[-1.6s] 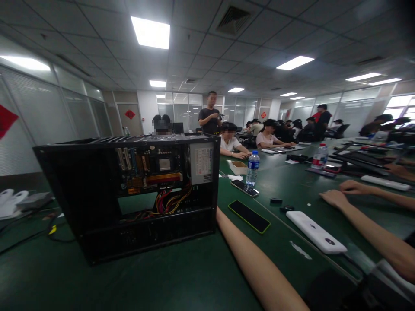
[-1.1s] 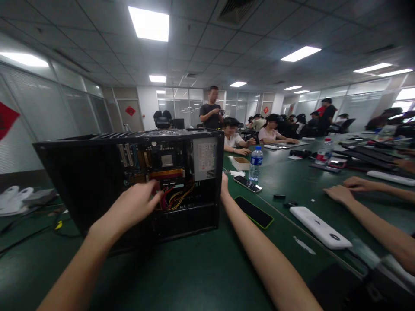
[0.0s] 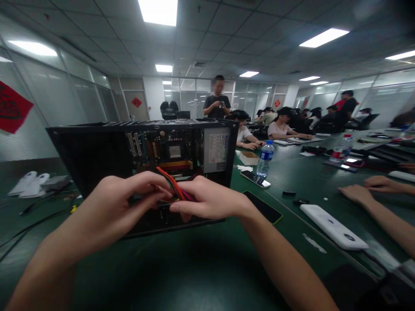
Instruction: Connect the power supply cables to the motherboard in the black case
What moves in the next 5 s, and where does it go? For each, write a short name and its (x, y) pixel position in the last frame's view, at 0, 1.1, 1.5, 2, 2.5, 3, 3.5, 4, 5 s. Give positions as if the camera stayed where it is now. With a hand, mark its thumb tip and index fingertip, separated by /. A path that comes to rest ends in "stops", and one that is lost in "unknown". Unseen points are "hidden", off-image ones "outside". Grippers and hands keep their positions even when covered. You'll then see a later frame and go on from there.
multicolored power cable bundle with black connector: (174, 187) (187, 180) (186, 179) (179, 178) (175, 185) (176, 189) stops
left hand: (168, 199)/(173, 194) (179, 186)/(178, 161) (177, 189)/(176, 164) (173, 183)/(166, 161) (170, 175)/(172, 178) (171, 181)/(171, 186) (171, 182)/(171, 187) (171, 182)/(171, 188) (172, 181)/(172, 184)
right hand: (167, 214)/(170, 209) (174, 175)/(175, 179) (175, 176)/(175, 159) (169, 183)/(172, 162) (173, 168)/(179, 162) (181, 174)/(186, 170) (181, 174)/(186, 170) (180, 174)/(186, 171) (175, 179)/(177, 178)

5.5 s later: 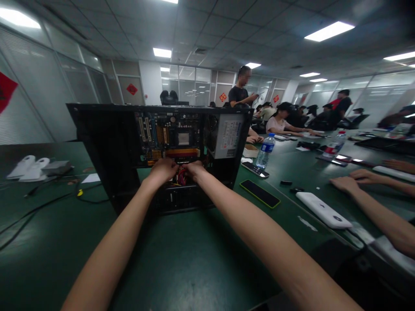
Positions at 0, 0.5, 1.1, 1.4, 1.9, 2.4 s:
right hand: (181, 166)/(184, 163) (182, 166)/(184, 164) (181, 165)/(182, 164) (181, 165)/(182, 163) (190, 164)/(185, 167) (190, 165)/(188, 169)

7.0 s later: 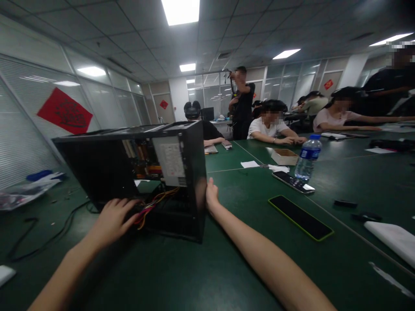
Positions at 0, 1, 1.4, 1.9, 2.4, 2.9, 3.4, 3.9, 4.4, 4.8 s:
multicolored power cable bundle with black connector: (148, 210) (210, 198) (211, 181) (212, 176) (205, 175) (197, 173) (209, 170) (205, 181) (208, 184) (207, 185)
left hand: (137, 213)/(139, 203) (200, 203)/(203, 205) (205, 169)/(204, 171) (214, 191)/(214, 193) (196, 175)/(196, 151) (195, 177)/(194, 149) (204, 167)/(205, 164) (198, 172)/(197, 179) (203, 177)/(201, 183) (202, 177)/(201, 184)
right hand: (211, 175)/(204, 187) (325, 127)/(286, 127) (204, 172)/(201, 173) (206, 162)/(209, 167) (197, 166)/(200, 159) (193, 165)/(191, 154) (200, 156)/(207, 142) (205, 171)/(209, 163) (208, 175)/(214, 170) (208, 175)/(215, 171)

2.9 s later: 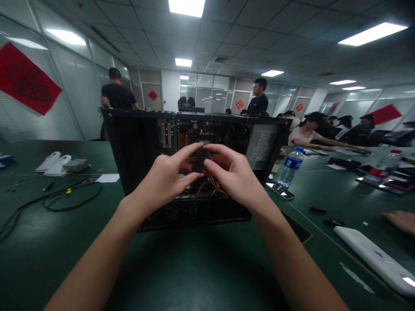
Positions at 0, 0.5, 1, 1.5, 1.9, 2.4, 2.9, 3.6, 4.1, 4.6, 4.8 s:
multicolored power cable bundle with black connector: (204, 172) (214, 170) (200, 182) (202, 185) (202, 186) (201, 184) (202, 186) (202, 183) stops
left hand: (202, 176)/(203, 144) (211, 166)/(209, 162) (194, 172)/(191, 179) (198, 176)/(195, 183) (196, 177)/(194, 184) (197, 176)/(196, 183) (197, 177)/(196, 182) (198, 175)/(196, 179) (197, 172)/(193, 175) stops
right hand: (202, 162)/(199, 149) (205, 153)/(213, 140) (202, 170)/(207, 163) (203, 175)/(210, 171) (204, 175)/(211, 172) (204, 175)/(206, 171) (205, 176)/(204, 174) (204, 174)/(203, 171) (204, 172)/(202, 175) stops

